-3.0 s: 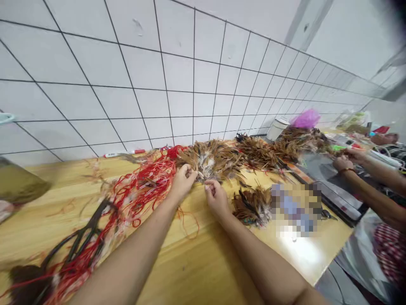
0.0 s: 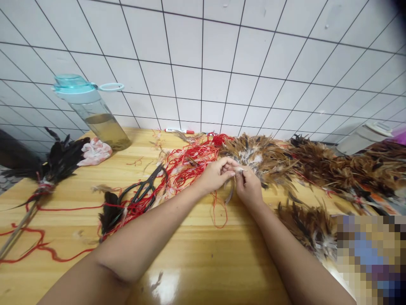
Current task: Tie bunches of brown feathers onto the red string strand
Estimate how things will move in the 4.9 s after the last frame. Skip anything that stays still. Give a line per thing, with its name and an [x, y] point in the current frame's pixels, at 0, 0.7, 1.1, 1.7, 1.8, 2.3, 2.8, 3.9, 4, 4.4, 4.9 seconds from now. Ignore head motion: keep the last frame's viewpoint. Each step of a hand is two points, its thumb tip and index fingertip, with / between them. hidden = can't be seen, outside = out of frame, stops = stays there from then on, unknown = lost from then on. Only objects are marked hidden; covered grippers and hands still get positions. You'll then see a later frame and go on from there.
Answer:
small bunch of brown feathers: [237, 168] [232, 172] [237, 168] [234, 168] [233, 168] [243, 162] [238, 165] [239, 165] [239, 164] [236, 165] [234, 166]
left hand: [235, 173]/[237, 167] [233, 171]/[234, 169] [233, 166]/[233, 168] [235, 170]/[230, 172] [234, 167]/[229, 170] [234, 201]/[226, 199] [234, 165]/[228, 167] [232, 178]/[222, 182] [233, 184]/[223, 185] [228, 173]/[225, 171] [230, 170]/[227, 169]
right hand: [237, 172]/[232, 170] [233, 172]/[230, 180] [239, 168]/[237, 172] [229, 175]/[230, 180] [229, 175]/[228, 179] [241, 168]/[237, 172] [240, 168]/[235, 172] [238, 169]/[234, 173] [237, 169]/[233, 173] [236, 170]/[233, 174] [234, 172]/[231, 176]

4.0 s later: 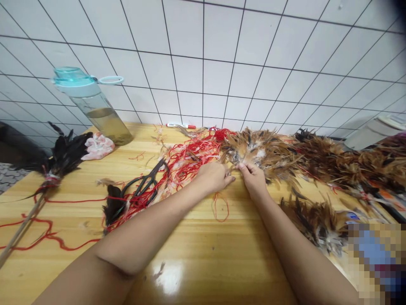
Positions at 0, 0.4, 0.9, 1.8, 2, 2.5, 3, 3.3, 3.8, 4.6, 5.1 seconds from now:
left hand: [235, 178]/[225, 180] [230, 168]/[228, 166] [232, 164]/[229, 164] [232, 173]/[229, 174] [227, 181]/[224, 180] [226, 170]/[228, 168] [233, 164]/[228, 162] [234, 166]/[230, 164] [236, 175]/[236, 174] [235, 162]/[232, 164] [237, 164]/[231, 164]
right hand: [240, 164]/[235, 168] [239, 165]/[235, 169] [236, 166]/[233, 171] [241, 164]/[238, 167] [241, 164]/[238, 167] [244, 162]/[240, 166] [238, 165]/[235, 169] [232, 169]/[230, 173] [248, 159]/[244, 162] [236, 166]/[234, 170] [233, 169]/[233, 175]

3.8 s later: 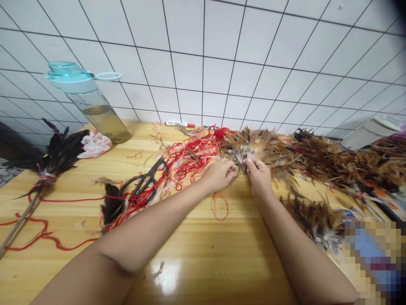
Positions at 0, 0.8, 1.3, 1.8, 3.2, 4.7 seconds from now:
small bunch of brown feathers: [247, 155] [237, 158] [236, 158] [241, 156] [245, 154] [245, 154]
left hand: [236, 174]/[235, 173] [234, 161]/[231, 163] [237, 163]/[231, 163] [233, 163]/[235, 160] [229, 169]/[229, 173] [232, 174]/[231, 177]
right hand: [248, 158]/[243, 161] [235, 165]/[233, 169] [232, 168]/[232, 174] [242, 162]/[239, 167] [245, 159]/[240, 161] [245, 159]/[239, 162]

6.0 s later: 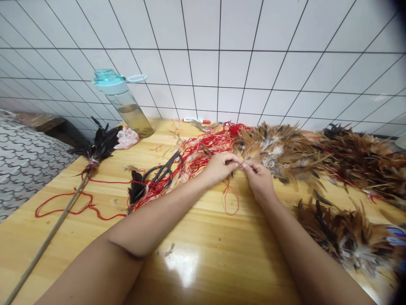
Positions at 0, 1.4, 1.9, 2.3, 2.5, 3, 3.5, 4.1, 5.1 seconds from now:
left hand: [239, 165]/[243, 164] [235, 160]/[236, 157] [239, 164]/[235, 167] [239, 166]/[237, 167] [241, 166]/[239, 165] [241, 166]/[238, 173] [234, 169]/[240, 168] [239, 174]/[233, 171] [243, 168]/[241, 166]

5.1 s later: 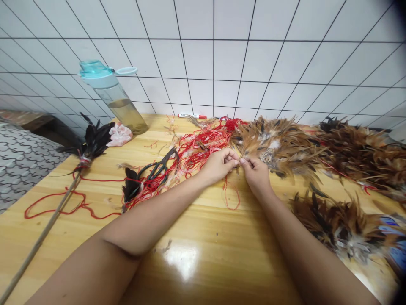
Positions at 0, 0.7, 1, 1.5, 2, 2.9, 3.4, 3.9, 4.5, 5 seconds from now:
small bunch of brown feathers: [242, 154] [245, 152] [245, 152] [242, 154] [240, 154] [238, 153] [236, 150] [227, 147] stops
left hand: [239, 163]/[238, 161] [235, 160]/[232, 163] [236, 175]/[233, 174] [234, 155]/[231, 156] [236, 158]/[234, 159] [236, 163]/[234, 160] [238, 163]/[235, 164] [235, 152]/[228, 156] stops
right hand: [241, 159]/[239, 165] [244, 157]/[245, 163] [245, 157]/[245, 164] [241, 159]/[243, 166] [238, 162]/[239, 169] [239, 165]/[236, 167] [239, 166]/[236, 166] [234, 165]/[232, 162] [236, 164]/[232, 165] [235, 163]/[232, 166]

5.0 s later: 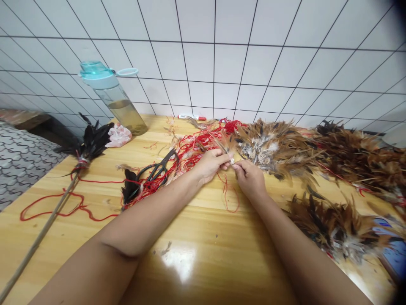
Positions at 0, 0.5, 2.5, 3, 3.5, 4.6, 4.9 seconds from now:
small bunch of brown feathers: [228, 147] [220, 138] [217, 140] [227, 147] [227, 148] [218, 139] [219, 140]
left hand: [235, 155]/[228, 159] [228, 145]/[223, 150] [225, 149]/[221, 153] [232, 159]/[227, 162] [233, 159]/[227, 164] [224, 151]/[220, 155] [224, 152]/[218, 156]
right hand: [234, 165]/[231, 167] [240, 164]/[237, 159] unknown

